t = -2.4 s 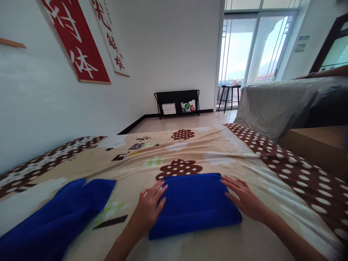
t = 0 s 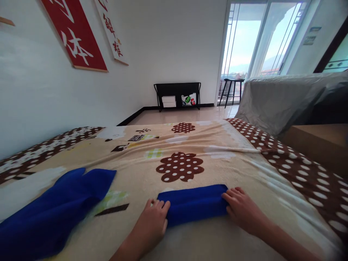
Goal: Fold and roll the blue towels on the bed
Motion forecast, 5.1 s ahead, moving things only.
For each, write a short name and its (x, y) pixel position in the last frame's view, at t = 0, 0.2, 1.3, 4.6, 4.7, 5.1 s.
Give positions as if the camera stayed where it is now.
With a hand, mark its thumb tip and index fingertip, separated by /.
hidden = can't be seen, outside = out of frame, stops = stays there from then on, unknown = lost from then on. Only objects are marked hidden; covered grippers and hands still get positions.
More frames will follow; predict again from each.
blue towel: (194, 204) (194, 202) (190, 190) (244, 144) stops
blue towel: (59, 207) (59, 207) (59, 207) hidden hidden (207, 234)
left hand: (162, 215)/(170, 208) (180, 211)/(188, 194) (183, 202)/(189, 184) unknown
right hand: (230, 203)/(223, 201) (212, 208)/(201, 193) (206, 200)/(195, 183) (225, 160)/(220, 163) (211, 170)/(205, 182) (218, 209)/(221, 220)

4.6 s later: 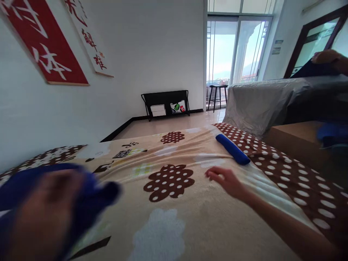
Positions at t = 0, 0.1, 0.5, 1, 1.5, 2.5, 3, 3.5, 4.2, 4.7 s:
blue towel: hidden hidden outside outside (183, 202) hidden hidden (181, 232) (182, 215) (180, 213)
right hand: (211, 173)/(208, 176) (197, 188)/(192, 200) (204, 235)/(210, 245) (198, 241)/(207, 253) (224, 162)/(223, 165) unknown

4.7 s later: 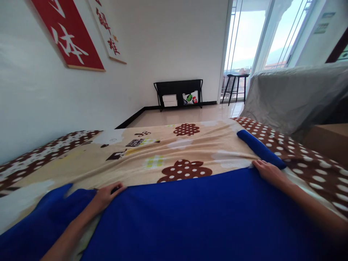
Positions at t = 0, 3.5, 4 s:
blue towel: (198, 219) (202, 227) (201, 241)
left hand: (125, 186)/(120, 190) (123, 204)/(124, 190) (176, 195)/(176, 177)
right hand: (262, 167)/(254, 166) (256, 179)/(253, 166) (220, 190)/(215, 176)

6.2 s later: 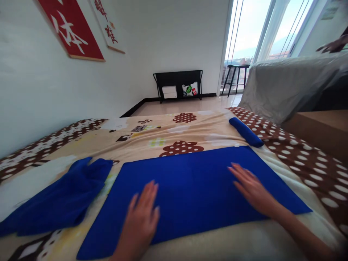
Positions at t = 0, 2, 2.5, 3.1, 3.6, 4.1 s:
blue towel: (190, 194) (196, 187) (205, 135) (185, 122) (179, 116) (185, 122)
left hand: (157, 204)/(159, 184) (193, 147)/(191, 144) (123, 77)/(122, 78) (88, 63)/(84, 54) (93, 63)/(92, 66) (136, 92)/(132, 92)

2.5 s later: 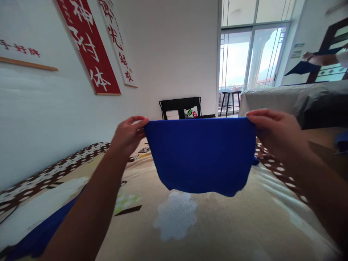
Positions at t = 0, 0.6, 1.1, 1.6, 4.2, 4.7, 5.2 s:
blue towel: (200, 154) (187, 146) (183, 141) (187, 144) (194, 210) (194, 208) (197, 210)
left hand: (149, 119)/(146, 119) (133, 116)/(129, 110) (133, 114)/(131, 114) (152, 125)/(149, 124) (160, 243)/(159, 241) (176, 237)/(177, 215) (182, 197)/(184, 182)
right hand: (251, 116)/(246, 115) (228, 98)/(230, 93) (227, 98)/(233, 103) (216, 112)/(217, 115) (235, 228)/(235, 215) (221, 225)/(217, 204) (205, 190)/(202, 178)

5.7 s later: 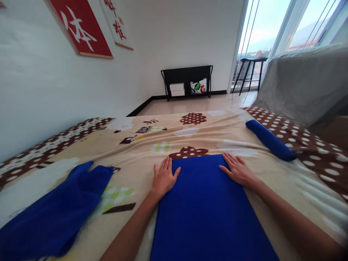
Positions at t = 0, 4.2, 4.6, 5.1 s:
blue towel: (204, 207) (203, 208) (202, 204) (201, 200)
right hand: (222, 166)/(224, 154) outside/(267, 249) (266, 235)/(259, 226) (254, 254)/(239, 231)

